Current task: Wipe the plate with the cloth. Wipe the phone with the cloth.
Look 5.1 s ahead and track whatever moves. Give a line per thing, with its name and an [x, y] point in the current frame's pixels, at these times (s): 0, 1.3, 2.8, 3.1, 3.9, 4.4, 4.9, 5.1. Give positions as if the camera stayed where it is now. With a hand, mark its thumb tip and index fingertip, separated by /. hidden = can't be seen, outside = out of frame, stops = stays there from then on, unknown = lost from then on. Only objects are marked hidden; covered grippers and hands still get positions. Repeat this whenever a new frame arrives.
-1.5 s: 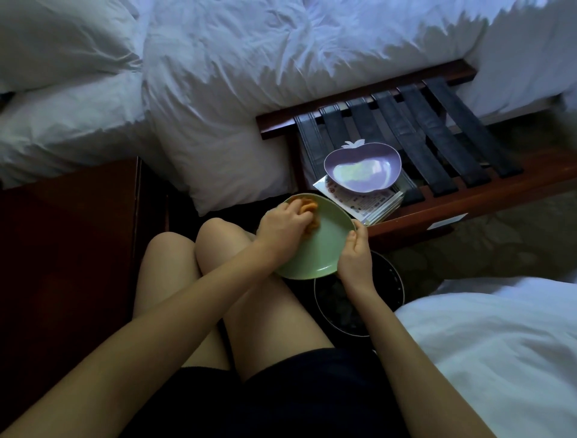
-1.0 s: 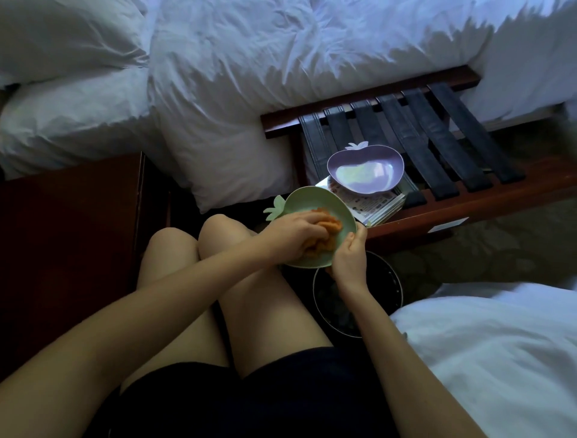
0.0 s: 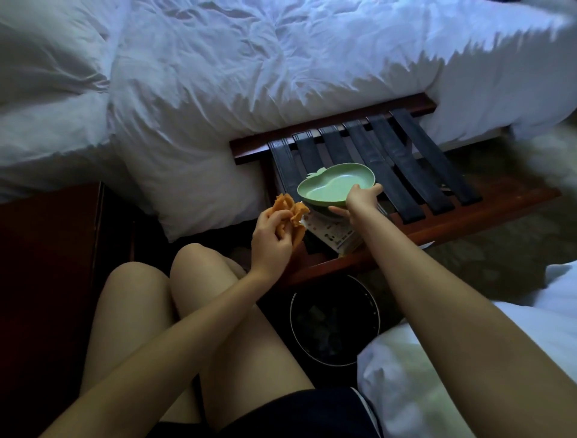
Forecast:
green apple-shaped plate: [336, 184] [304, 184] hidden hidden hidden hidden hidden hidden
orange cloth: [290, 216] [163, 223] hidden outside outside outside outside outside
left hand: [288, 225]/[290, 215] [152, 224]/[122, 199] unknown
right hand: [359, 187]/[366, 186] [172, 210]/[167, 212] outside outside outside outside outside outside

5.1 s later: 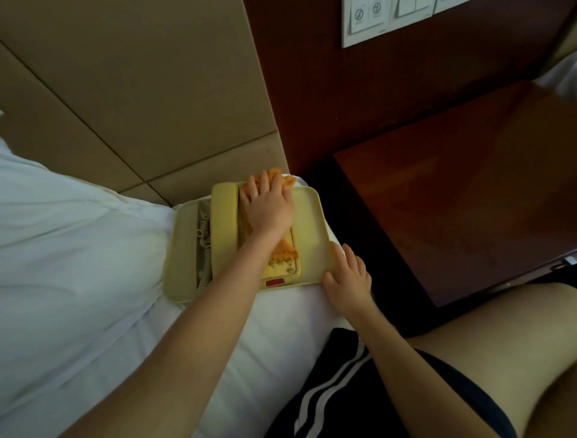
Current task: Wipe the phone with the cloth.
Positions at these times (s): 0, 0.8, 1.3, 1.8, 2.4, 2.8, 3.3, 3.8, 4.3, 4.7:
orange cloth: [278, 226] [300, 246] [325, 155] [322, 228] [325, 224] [325, 203] [330, 224] [202, 175] [205, 213] [228, 208]
yellow corded telephone: [252, 235] [252, 235] [252, 235] [252, 235] [252, 235] [252, 235] [252, 235] [252, 235] [261, 239] [287, 238]
left hand: [284, 187]/[278, 172] [316, 252]/[315, 249] [321, 146]/[319, 128] [330, 244]/[330, 233] [321, 235]/[319, 220] [313, 212]/[315, 198] [315, 231]/[320, 223] [198, 184]/[196, 170] [199, 229]/[209, 226] [227, 223]/[236, 226]
right hand: [326, 270]/[332, 239] [325, 271]/[332, 241] [325, 266]/[356, 237] [325, 269]/[353, 242] [348, 260]/[358, 244] [350, 262]/[357, 244] [349, 260]/[351, 242] [324, 256]/[333, 235] [288, 239]/[333, 214] [316, 238]/[332, 218]

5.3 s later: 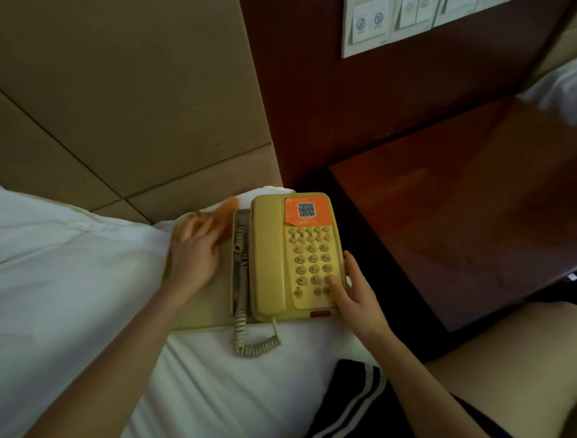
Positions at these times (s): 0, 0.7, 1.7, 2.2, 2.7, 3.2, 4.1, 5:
orange cloth: [213, 220] [209, 225] [212, 281] [213, 243] [209, 228] [235, 271] [229, 261] [170, 252]
yellow corded telephone: [296, 256] [298, 255] [298, 255] [298, 255] [298, 255] [298, 255] [298, 255] [268, 256]
left hand: [211, 243]/[222, 212] [217, 240]/[220, 219] [207, 303]/[219, 283] [216, 260]/[220, 239] [213, 220]/[214, 218] [243, 280]/[239, 257] [222, 264]/[228, 264] [186, 253]/[177, 257]
right hand: [325, 276]/[338, 247] [314, 301]/[345, 250] [320, 301]/[351, 260] [323, 302]/[350, 259] [322, 304]/[335, 262] [320, 304]/[331, 260] [328, 288]/[343, 257] [297, 282]/[316, 249]

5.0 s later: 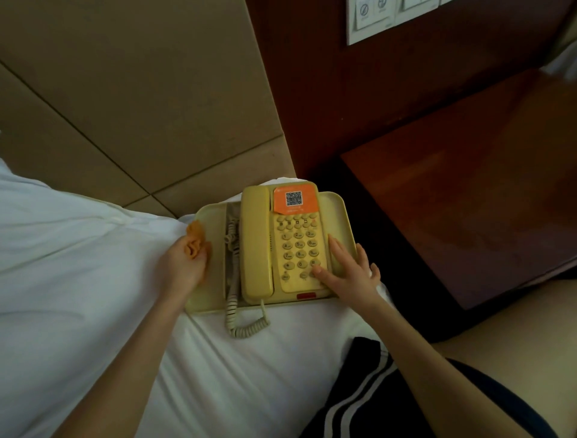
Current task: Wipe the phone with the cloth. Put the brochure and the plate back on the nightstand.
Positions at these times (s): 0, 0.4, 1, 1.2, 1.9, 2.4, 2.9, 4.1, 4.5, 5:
orange cloth: [194, 240] [195, 240] [199, 239] [202, 240] [260, 205] [316, 181] [339, 180] [349, 175] [448, 129] outside
yellow corded telephone: [284, 242] [279, 241] [279, 241] [283, 237] [345, 187] [399, 156] [415, 158] [418, 155] [418, 149] [418, 149]
pale yellow tray: [270, 252] [270, 252] [271, 250] [273, 248] [338, 195] [397, 159] [418, 154] [424, 151] stops
left hand: [208, 242]/[200, 245] [210, 242]/[199, 233] [213, 232]/[204, 247] [210, 228]/[205, 246] [270, 192]/[263, 202] [330, 161]/[322, 173] [357, 157]/[346, 168] [361, 144]/[355, 156] [480, 89]/[467, 84] outside
right hand: [311, 265]/[329, 233] [305, 263]/[325, 230] [307, 252]/[347, 224] [314, 249]/[350, 220] [386, 187]/[417, 150] [449, 142]/[474, 108] [468, 136]/[488, 109] [474, 125]/[506, 105] [499, 107]/[463, 129] outside

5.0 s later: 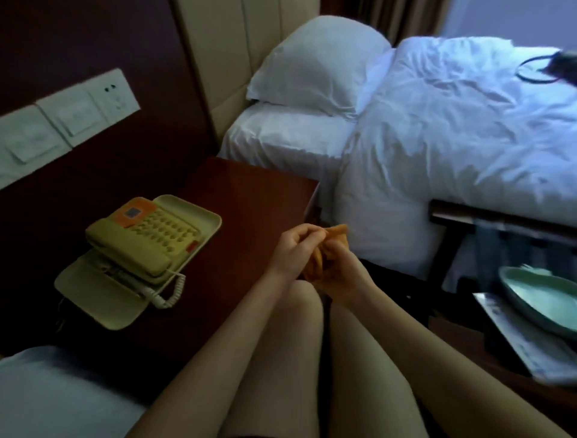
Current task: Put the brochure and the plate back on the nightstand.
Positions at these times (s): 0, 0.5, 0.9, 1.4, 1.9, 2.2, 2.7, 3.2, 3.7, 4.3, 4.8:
green apple-shaped plate: [544, 299] [544, 299] [544, 299] [544, 299] [537, 297] [541, 291] [546, 267] [532, 270] [486, 232] [378, 206] [302, 179]
orange cloth: [325, 250] [453, 289] [525, 357] [511, 343] outside outside outside outside outside outside hidden
brochure in acrylic stand: [527, 341] [527, 341] [527, 341] [540, 358] [549, 360] [551, 356] [541, 325] [504, 283] [444, 241] [341, 241] [264, 217]
left hand: [320, 232]/[327, 237] [493, 270]/[497, 280] [551, 297]/[490, 298] [531, 312]/[492, 305] [524, 312]/[524, 315] [522, 299]/[523, 301] [519, 266]/[526, 271] [481, 242]/[483, 235] [413, 218]/[416, 212] [337, 225]/[325, 213] [257, 221]/[251, 210]
right hand: [318, 241]/[310, 244] [504, 276]/[502, 283] outside outside outside outside [572, 297]/outside [555, 304]/[546, 294] [491, 261]/[475, 253] [379, 238]/[373, 230] [305, 208]/[300, 203]

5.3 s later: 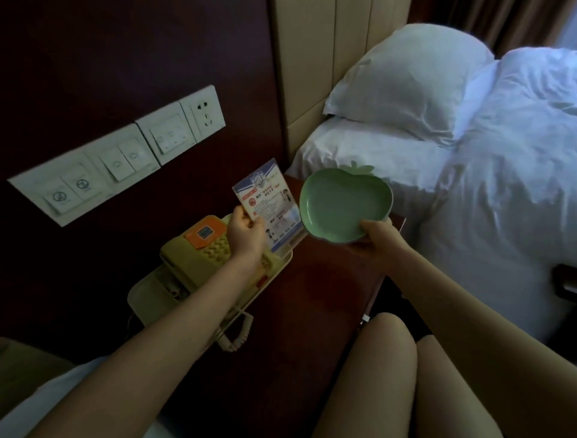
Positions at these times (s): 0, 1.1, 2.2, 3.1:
green apple-shaped plate: [345, 204] [309, 214] [302, 210] [300, 212]
brochure in acrylic stand: [270, 207] [269, 172] stops
left hand: [259, 217]/[257, 207] [261, 181]/[259, 175] [267, 200]/[269, 195] [268, 209]/[267, 198]
right hand: [355, 227]/[363, 209] [326, 211]/[324, 205] [326, 213]/[321, 197] [328, 214]/[329, 208]

